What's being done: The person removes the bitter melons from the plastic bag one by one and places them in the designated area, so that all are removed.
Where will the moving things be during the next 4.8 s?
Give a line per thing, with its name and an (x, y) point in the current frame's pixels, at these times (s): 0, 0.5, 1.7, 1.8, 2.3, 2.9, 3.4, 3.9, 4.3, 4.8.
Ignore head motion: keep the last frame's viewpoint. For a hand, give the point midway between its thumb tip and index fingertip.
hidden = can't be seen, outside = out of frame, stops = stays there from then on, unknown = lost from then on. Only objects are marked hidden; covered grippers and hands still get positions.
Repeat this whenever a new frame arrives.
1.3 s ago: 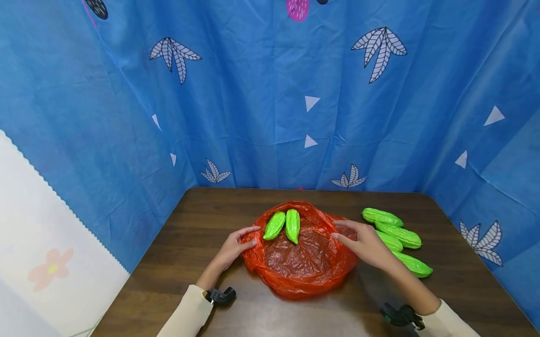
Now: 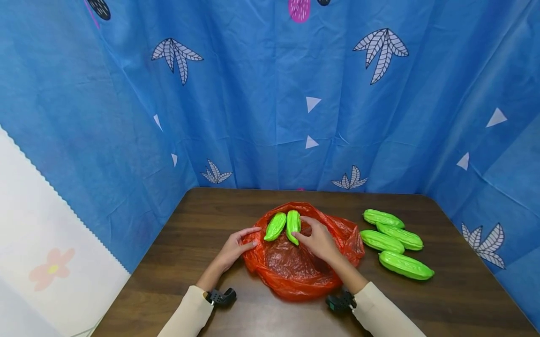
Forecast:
green bitter melon: (294, 227) (294, 225) (293, 224) (292, 224) (294, 224) (297, 226) (300, 229) (306, 229) (313, 229) (323, 223)
right hand: (296, 226) (290, 228) (290, 227) (291, 227) (294, 226) (296, 228) (300, 231) (308, 231) (316, 231) (326, 225)

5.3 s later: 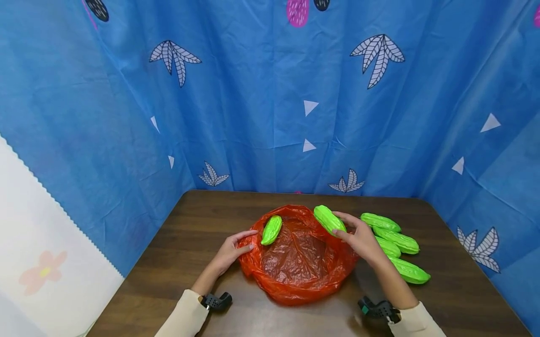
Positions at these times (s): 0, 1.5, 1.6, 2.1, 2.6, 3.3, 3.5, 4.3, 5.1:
green bitter melon: (330, 221) (368, 210) (373, 209) (391, 209) (406, 214) (418, 221) (420, 225) (420, 235) (421, 236)
right hand: (333, 222) (375, 210) (379, 210) (399, 209) (412, 214) (426, 219) (429, 223) (430, 235) (429, 236)

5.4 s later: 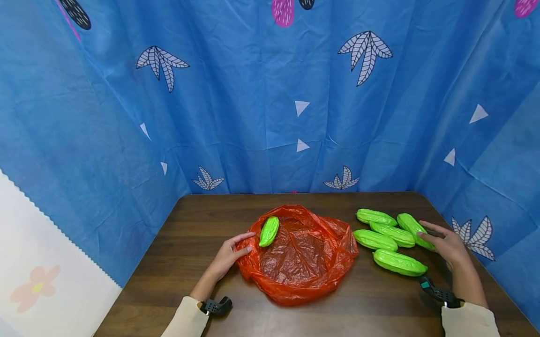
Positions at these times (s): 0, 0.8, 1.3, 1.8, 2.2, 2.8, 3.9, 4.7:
right hand: (425, 227) (429, 216) (408, 208) (385, 206) (360, 210) (332, 220) (288, 228) (271, 224)

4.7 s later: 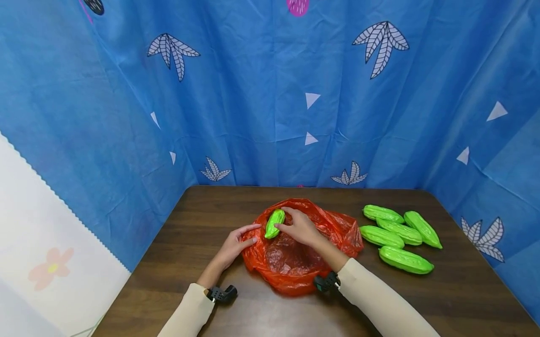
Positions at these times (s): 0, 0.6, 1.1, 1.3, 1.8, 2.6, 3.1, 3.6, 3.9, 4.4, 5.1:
green bitter melon: (275, 224) (275, 224) (274, 225) (274, 225) (275, 224) (277, 224) (278, 225) (282, 227) (286, 227) (291, 229) (302, 228)
right hand: (278, 217) (273, 219) (271, 221) (271, 221) (270, 222) (272, 226) (273, 228) (278, 231) (282, 231) (287, 232) (299, 231)

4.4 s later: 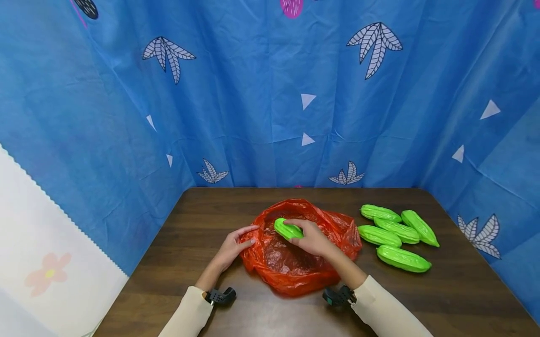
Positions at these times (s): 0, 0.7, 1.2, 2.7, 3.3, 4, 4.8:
green bitter melon: (289, 230) (300, 229) (307, 229) (333, 234) (354, 238) (388, 245) (424, 255)
right hand: (285, 233) (297, 232) (305, 232) (336, 235) (360, 239) (397, 247) (436, 258)

